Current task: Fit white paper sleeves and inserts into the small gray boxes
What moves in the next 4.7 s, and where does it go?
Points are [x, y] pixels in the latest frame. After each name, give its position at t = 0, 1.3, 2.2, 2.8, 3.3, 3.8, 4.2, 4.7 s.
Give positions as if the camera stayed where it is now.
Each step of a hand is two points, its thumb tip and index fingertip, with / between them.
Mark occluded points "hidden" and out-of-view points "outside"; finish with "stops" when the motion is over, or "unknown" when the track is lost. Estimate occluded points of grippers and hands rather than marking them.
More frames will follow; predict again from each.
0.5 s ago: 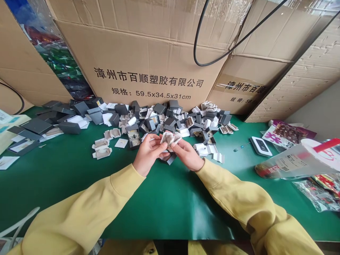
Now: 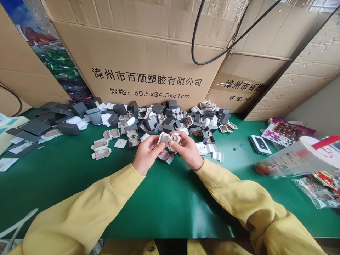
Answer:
left hand: [167, 143]/[165, 139] [163, 140]/[160, 136] [167, 147]/[166, 137] [166, 145]/[165, 137] [162, 138]/[164, 137] [166, 143]/[163, 138] [162, 142]/[164, 141] [161, 140]/[160, 142]
right hand: [170, 142]/[171, 136] [175, 142]/[172, 132] [166, 150]/[166, 137] [168, 149]/[165, 139] [170, 144]/[169, 135] [173, 139]/[167, 134] [170, 144]/[168, 136] [172, 142]/[167, 137]

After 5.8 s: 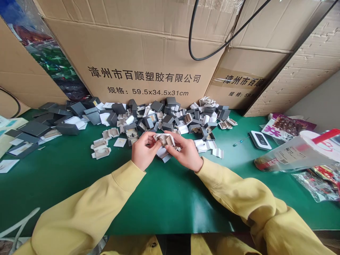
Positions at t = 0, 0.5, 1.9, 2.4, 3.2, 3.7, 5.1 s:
white folded paper insert: [165, 140] [163, 141] [165, 137] [165, 135] [178, 138] [173, 149] [179, 138]
left hand: [162, 141]/[157, 137] [162, 141]/[156, 140] [161, 138]/[159, 133] [164, 142]/[160, 134] [156, 153]/[160, 153] [158, 157]/[161, 156] [152, 151]/[158, 149]
right hand: [167, 147]/[164, 132] [168, 147]/[162, 130] [166, 147]/[165, 133] [168, 145]/[169, 129] [178, 147]/[183, 137] [173, 157]/[178, 141] [180, 144]/[181, 140]

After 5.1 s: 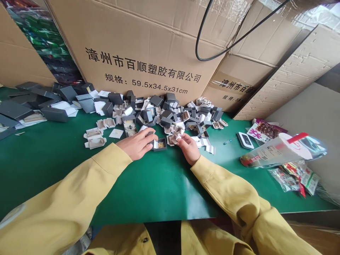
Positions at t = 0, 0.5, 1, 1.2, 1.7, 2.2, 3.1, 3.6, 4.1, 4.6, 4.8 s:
white folded paper insert: [177, 132] [165, 131] [163, 133] [161, 135] [158, 139] [157, 141] [157, 143] [156, 143] [161, 143] [160, 146] [160, 147]
small gray box: [159, 145] [158, 143] [156, 140] stops
left hand: [151, 144]/[156, 142] [150, 142]/[155, 138] [150, 142]/[155, 133] [149, 142]/[154, 133] [150, 143]/[156, 131] [150, 144]/[157, 131] [151, 144]/[158, 132] [151, 144]/[157, 132] [156, 147]/[158, 133] [156, 149]/[159, 137] [155, 149]/[159, 136]
right hand: [178, 138]/[179, 135] [164, 139]/[165, 132] [162, 142]/[165, 135] [161, 143]/[163, 137] [161, 147]/[160, 144] [162, 147]/[160, 145] [160, 148]/[160, 147] [160, 147]/[159, 146] [157, 148]/[156, 141] [158, 149]/[157, 147] [158, 150]/[158, 148]

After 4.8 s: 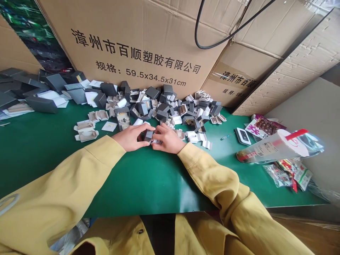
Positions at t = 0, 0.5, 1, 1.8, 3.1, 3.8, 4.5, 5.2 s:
white folded paper insert: [155, 141] [154, 141] [153, 140] [154, 140] [159, 135] [153, 134] [153, 133] [156, 135]
small gray box: [149, 135] [148, 135] [148, 135] [148, 134] [151, 134] [145, 128] [145, 124] [150, 126]
left hand: [149, 143]/[154, 130] [150, 144]/[154, 131] [149, 143]/[153, 129] [150, 143]/[153, 129] [152, 140]/[156, 129] [153, 130]/[149, 126] [153, 127]/[148, 123] [156, 132]/[153, 127]
right hand: [152, 144]/[153, 142] [153, 145]/[153, 141] [152, 144]/[151, 140] [149, 146]/[152, 139] [157, 133]/[155, 129] [154, 131]/[151, 126] [156, 129]/[155, 134] [159, 126]/[157, 131]

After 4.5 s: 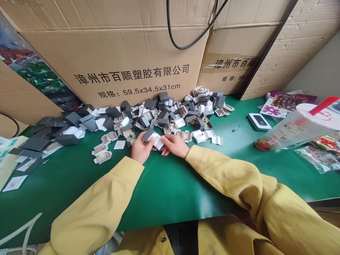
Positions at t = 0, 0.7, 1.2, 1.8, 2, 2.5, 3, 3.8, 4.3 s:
white folded paper insert: [158, 142] [162, 143] [161, 149] [163, 150] [164, 150] [158, 142] hidden hidden hidden
small gray box: [149, 135] [154, 136] [156, 140] [157, 139] [160, 139] [154, 133] [156, 137] [160, 138] [192, 104]
left hand: [156, 137]/[152, 133] [160, 141]/[158, 137] [160, 142]/[159, 138] [159, 140]/[160, 137] [161, 141]/[162, 137] [156, 135]/[155, 127] [158, 133]/[158, 132] [166, 137]/[163, 134] [199, 105]/[194, 95]
right hand: [160, 137]/[160, 142] [162, 134]/[162, 139] [160, 145]/[164, 144] [160, 140]/[164, 139] [161, 140]/[166, 141] [160, 140]/[160, 132] [162, 135]/[158, 135] [165, 134]/[162, 134] [216, 115]/[211, 109]

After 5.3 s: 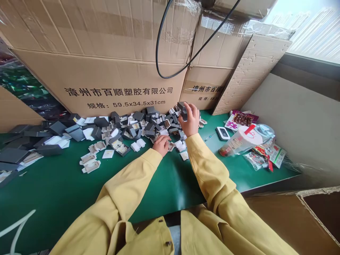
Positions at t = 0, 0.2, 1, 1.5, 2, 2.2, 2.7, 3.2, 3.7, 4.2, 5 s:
small gray box: [183, 110] [181, 122] [167, 135] [189, 124] [175, 130] [175, 130] hidden hidden hidden hidden hidden
open gray box with patterned contents: [120, 147] [120, 147] [120, 147] [120, 147] [120, 147] [120, 147] [120, 147] [120, 147] [120, 147] [120, 147] [124, 155]
left hand: [167, 142]/[172, 141] [167, 142]/[172, 142] [166, 140]/[162, 129] [179, 124]/[182, 119] [169, 145]/[177, 140] [156, 148]/[162, 145] [141, 144]/[145, 140] [129, 142]/[131, 136] [113, 141]/[103, 134] [114, 141]/[111, 135] [118, 142]/[114, 137]
right hand: [181, 118]/[181, 107] [182, 126]/[179, 116] [168, 142]/[169, 139] [187, 130]/[189, 130] [182, 132]/[181, 127] [183, 132]/[180, 131] [153, 164]/[147, 156] [161, 152]/[161, 144] [148, 148]/[144, 145] [147, 137]/[147, 136] [148, 140]/[145, 138]

